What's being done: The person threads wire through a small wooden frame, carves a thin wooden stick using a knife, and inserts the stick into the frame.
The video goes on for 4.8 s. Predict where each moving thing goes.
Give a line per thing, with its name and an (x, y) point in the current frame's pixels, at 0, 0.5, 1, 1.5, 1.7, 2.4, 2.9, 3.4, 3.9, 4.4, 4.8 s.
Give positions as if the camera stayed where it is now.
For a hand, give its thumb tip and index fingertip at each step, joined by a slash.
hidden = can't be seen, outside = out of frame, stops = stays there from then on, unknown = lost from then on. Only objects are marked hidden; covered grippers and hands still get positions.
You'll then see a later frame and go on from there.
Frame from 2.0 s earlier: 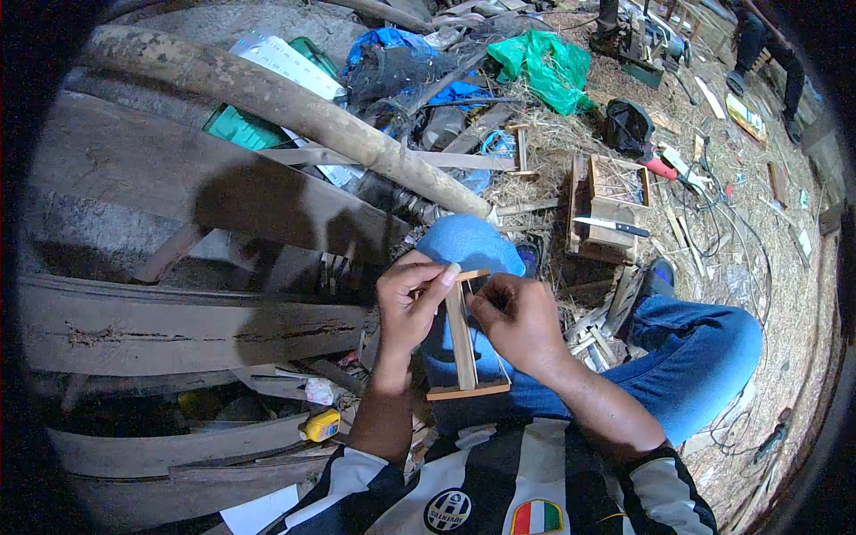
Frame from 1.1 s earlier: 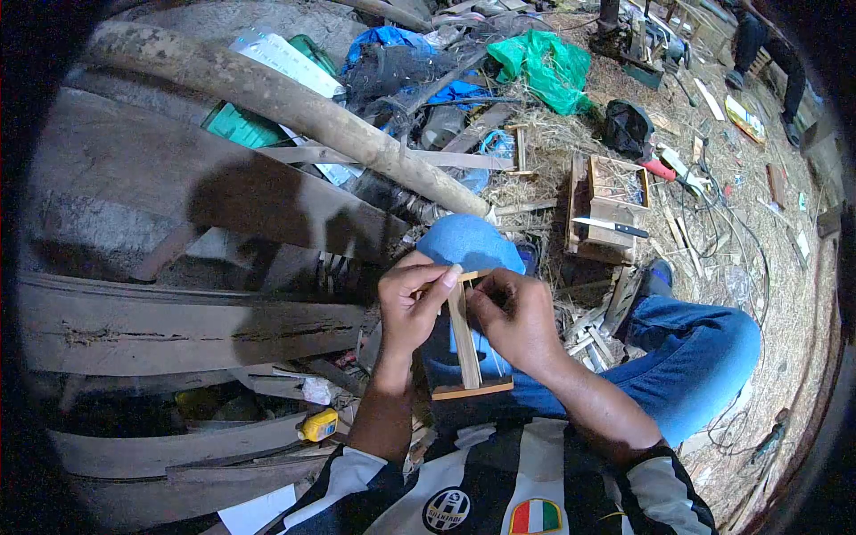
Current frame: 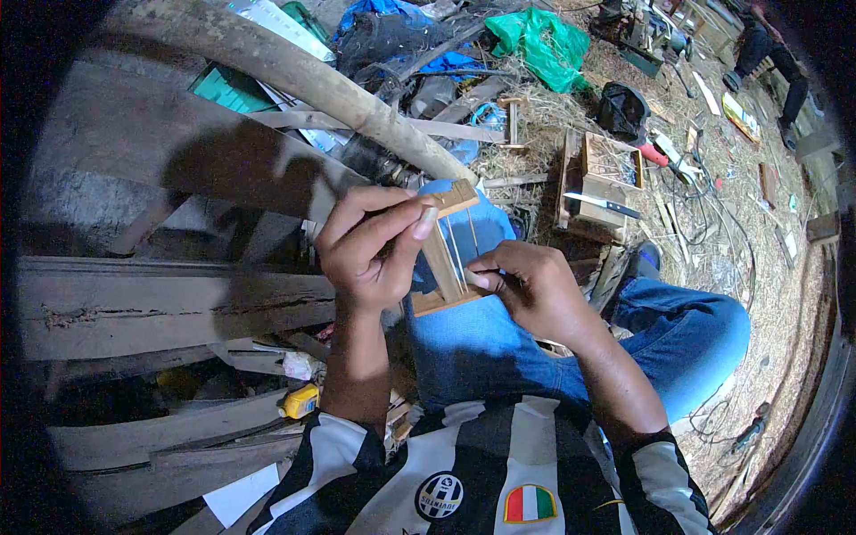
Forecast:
small wooden frame with thin rods: (445, 254) (445, 256) (441, 251) (441, 251) (431, 256) (429, 259) (423, 260) (424, 260) (426, 262) (428, 269) (427, 270)
left hand: (427, 214)/(421, 201) (429, 231)/(425, 216) (422, 233)/(414, 223) (423, 249)/(426, 234) (410, 253)/(410, 240) (407, 271)/(401, 255) (393, 270)/(398, 254) (393, 270)/(394, 254) (399, 274)/(401, 260) (413, 292)/(403, 280) (425, 301)/(407, 281)
right hand: (486, 281)/(480, 269) (479, 286)/(476, 270) (474, 268)/(473, 256) (474, 288)/(485, 273) (471, 301)/(484, 290) (460, 291)/(473, 281) (466, 295)/(472, 275) (470, 303)/(455, 283) (466, 302)/(459, 278) (465, 288)/(474, 248) (465, 283)/(472, 247)

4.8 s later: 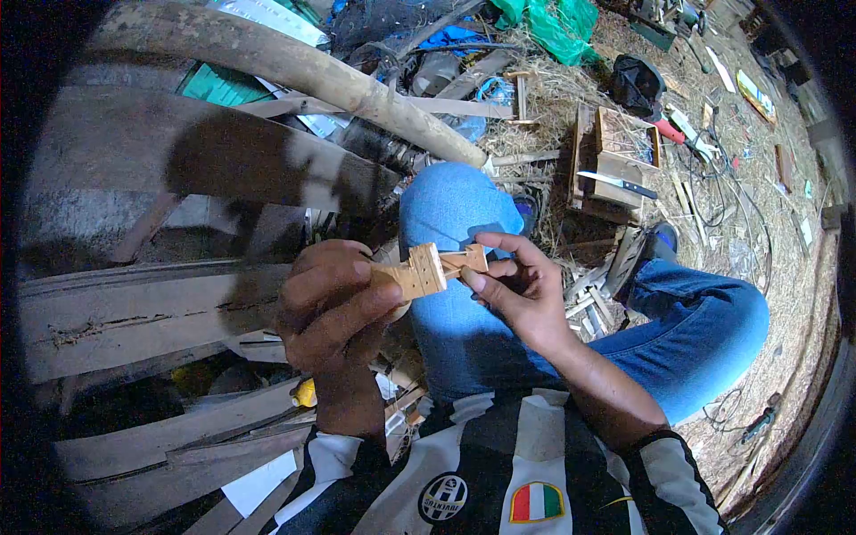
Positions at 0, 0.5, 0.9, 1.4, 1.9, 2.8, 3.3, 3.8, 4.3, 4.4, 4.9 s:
small wooden frame with thin rods: (427, 272) (431, 272) (432, 273) (433, 272) (432, 271) (436, 274) (436, 273) (437, 275) (430, 264) (423, 259) (414, 220)
left hand: (420, 315)/(397, 297) (426, 313)/(405, 301) (434, 311)/(414, 305) (432, 314)/(410, 302) (427, 312)/(409, 299) (432, 310)/(417, 299) (430, 313)/(415, 302) (433, 315)/(418, 306) (418, 293)/(404, 277) (391, 269)/(378, 254) (341, 195)/(344, 179)
right hand: (471, 279)/(478, 238) (470, 277)/(477, 240) (470, 276)/(479, 241) (469, 280)/(479, 238) (468, 301)/(476, 278) (468, 293)/(461, 258) (474, 290)/(478, 273) (473, 288)/(483, 276) (471, 292)/(485, 276) (471, 293)/(488, 266) (476, 280)/(507, 229)

